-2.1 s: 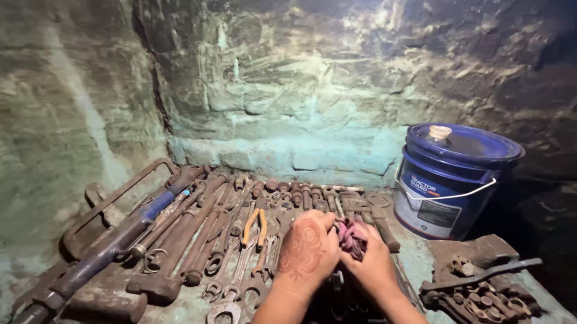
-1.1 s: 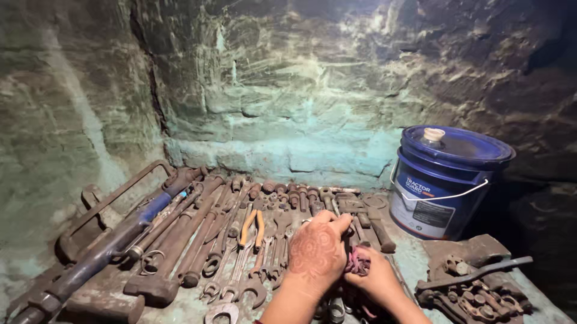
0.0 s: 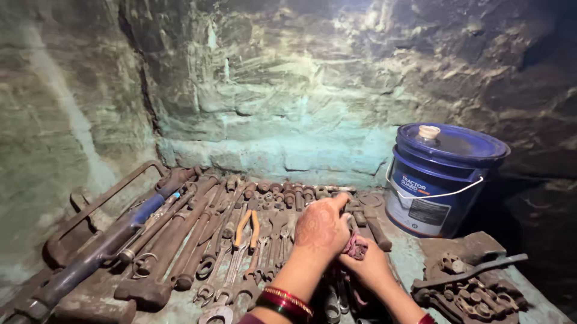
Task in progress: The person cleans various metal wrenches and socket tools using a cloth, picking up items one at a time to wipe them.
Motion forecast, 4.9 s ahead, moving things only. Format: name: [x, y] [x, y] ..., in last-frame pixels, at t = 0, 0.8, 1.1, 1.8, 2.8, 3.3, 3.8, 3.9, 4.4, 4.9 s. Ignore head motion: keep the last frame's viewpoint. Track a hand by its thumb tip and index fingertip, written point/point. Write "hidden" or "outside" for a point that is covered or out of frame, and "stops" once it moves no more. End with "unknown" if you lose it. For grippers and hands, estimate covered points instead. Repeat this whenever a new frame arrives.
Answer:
pink cloth: [357, 248] [345, 230] [350, 257] [349, 254] [453, 249] [446, 252] [426, 250] [427, 249] [412, 251] [414, 252]
slim dark metal tool: [352, 229] [340, 215] [347, 230] [346, 233] [389, 270] [386, 264] [387, 269] stops
left hand: [347, 215]/[344, 201] [338, 203]/[335, 189] [351, 218]/[349, 199] [343, 215]/[340, 202] [395, 280]/[404, 266] [410, 320]/[410, 315] [359, 305]/[358, 297] [353, 301]/[353, 295] [354, 307]/[349, 296] [355, 294]/[359, 288]
right hand: [340, 257]/[345, 246] [335, 241]/[344, 231] [340, 268]/[348, 250] [338, 264]/[347, 250] [454, 238]/[464, 228] [444, 243]/[454, 235] [425, 242]/[431, 228] [425, 240]/[430, 226] [412, 246]/[418, 230] [414, 244]/[419, 230]

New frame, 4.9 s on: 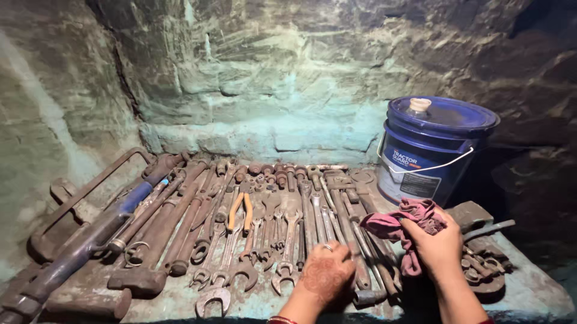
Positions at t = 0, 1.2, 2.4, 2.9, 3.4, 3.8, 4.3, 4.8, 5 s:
pink cloth: [406, 227] [400, 223] [337, 206] [322, 233] [331, 203] [331, 209] [325, 225] [316, 203] [314, 222]
silver ring spanner: [329, 234] [312, 219] [318, 212] [312, 216] [310, 204] [316, 204] [311, 215] [307, 191] [310, 196]
left hand: [348, 270]/[352, 264] [318, 184]/[310, 181] [319, 200]/[319, 196] [316, 197]/[315, 191] [303, 200]/[307, 192] [316, 206]/[313, 198] [311, 203]/[308, 197] [307, 177]/[304, 173] [311, 174]/[308, 170]
right hand: [405, 220]/[411, 205] [413, 213]/[401, 206] [324, 216]/[328, 196] [318, 235]/[321, 219] [338, 209]/[339, 174] [314, 218]/[321, 199] [309, 236]/[316, 218] [305, 210]/[312, 193] [310, 225]/[316, 208]

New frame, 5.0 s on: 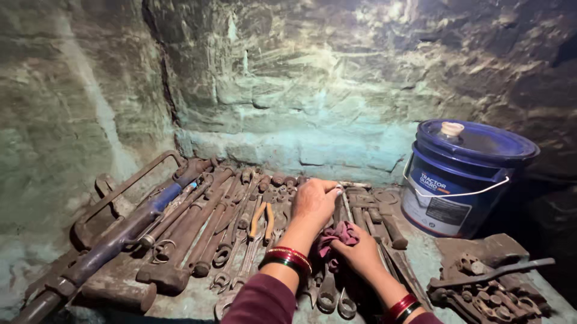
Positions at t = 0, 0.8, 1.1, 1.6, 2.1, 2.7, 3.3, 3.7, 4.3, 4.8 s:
pink cloth: [337, 238] [339, 208] [340, 239] [388, 242] [370, 243] [390, 238] [375, 260] [392, 259] [383, 260] [378, 258]
silver ring spanner: [337, 212] [317, 191] [313, 217] [286, 223] [315, 223] [312, 221] [317, 222] [315, 217] [338, 209] [345, 209]
left hand: [339, 190]/[336, 185] [296, 167]/[299, 165] [278, 189]/[289, 191] [213, 206]/[235, 223] [264, 207]/[277, 209] [298, 209]/[304, 209] [321, 215]/[321, 213] [318, 212]/[321, 211] [348, 218]/[347, 216] [355, 223]/[356, 220]
right hand: [333, 240]/[341, 224] [329, 218]/[337, 195] [337, 248]/[341, 223] [400, 236]/[389, 225] [379, 239]/[376, 222] [394, 243]/[389, 218] [380, 254]/[374, 234] [395, 257]/[384, 239] [369, 260]/[364, 248] [366, 260]/[369, 257]

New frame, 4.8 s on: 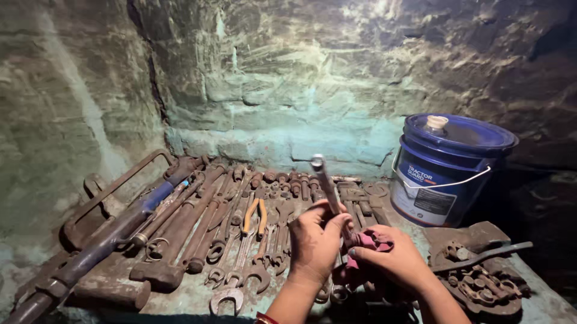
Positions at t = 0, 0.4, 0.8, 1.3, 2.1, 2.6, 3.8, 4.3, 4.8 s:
pink cloth: [368, 249] [365, 258] [363, 273] [369, 248] [368, 258] [369, 241] [377, 241] [461, 228] [473, 243]
silver ring spanner: [334, 202] [318, 207] [316, 209] [311, 205] [320, 211] [323, 214] [352, 250] stops
left hand: [344, 215]/[345, 212] [329, 208]/[329, 206] [328, 209]/[328, 207] [324, 205]/[322, 203] [329, 213]/[329, 210] [327, 210]/[331, 212] [357, 240]/[354, 238] [349, 244]/[350, 241] [351, 242]/[348, 240]
right hand: [356, 252]/[359, 248] [359, 247]/[351, 240] [359, 250]/[352, 247] [359, 255]/[349, 235] [370, 269]/[350, 252] [361, 245]/[353, 227] [368, 227]/[369, 218] [471, 207]/[471, 199] [484, 222]/[483, 214]

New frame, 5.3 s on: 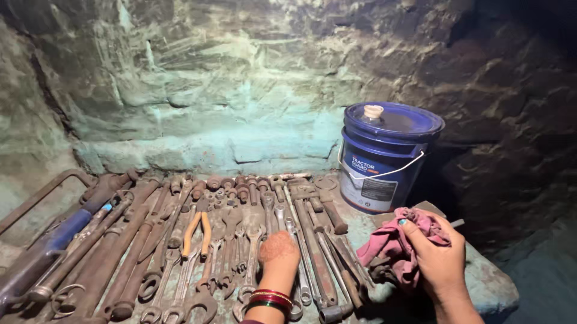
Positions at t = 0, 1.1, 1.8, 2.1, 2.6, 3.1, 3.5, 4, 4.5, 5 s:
pink cloth: [399, 243] [369, 252] [329, 253] [278, 263] [241, 266] [260, 219] [258, 259] [289, 216] [296, 226] [290, 230]
silver ring spanner: [305, 259] [303, 255] [264, 245] [274, 247] [250, 237] [258, 247] [262, 240] [267, 250] [269, 252] [266, 248]
left hand: [287, 241]/[285, 243] [310, 269]/[295, 268] [259, 246]/[264, 254] [274, 271]/[283, 258] [241, 284]/[249, 274] [257, 292]/[257, 271] [259, 290]/[262, 286] [262, 295]/[264, 282] [257, 295]/[257, 276] [248, 287]/[252, 274]
right hand: [406, 223]/[407, 212] [372, 234]/[375, 224] [331, 234]/[329, 225] [279, 256]/[282, 240] [245, 264]/[255, 242] [266, 206]/[268, 189] [264, 242]/[262, 231] [298, 198]/[293, 180] [298, 200]/[287, 199] [295, 204]/[285, 206]

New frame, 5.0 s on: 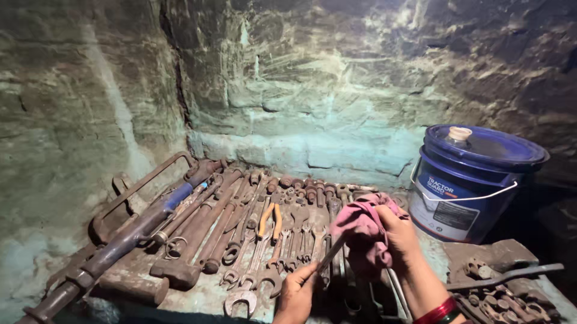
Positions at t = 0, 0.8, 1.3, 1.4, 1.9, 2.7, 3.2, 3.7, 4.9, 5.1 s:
pink cloth: [366, 229] [347, 237] [318, 247] [331, 237] [335, 230] [316, 250] [348, 225] [351, 236] [370, 292] [382, 293]
silver ring spanner: [339, 243] [334, 243] [326, 234] [337, 225] [338, 224] [323, 223] [360, 199] [366, 209] [370, 226] [379, 219]
left hand: [316, 275]/[320, 265] [309, 272]/[317, 270] [315, 278]/[318, 270] [317, 279]/[320, 273] [318, 285]/[325, 272] [314, 290]/[317, 298] [319, 257]/[323, 247] [374, 188]/[385, 178] [378, 179]/[383, 184] [383, 223]/[386, 223]
right hand: [375, 206]/[365, 206] [357, 221]/[349, 215] [331, 231]/[328, 230] [339, 221]/[337, 224] [343, 215]/[338, 214] [325, 235]/[330, 241] [359, 207]/[355, 208] [358, 231]/[360, 215] [365, 279]/[367, 276] [378, 274]/[377, 280]

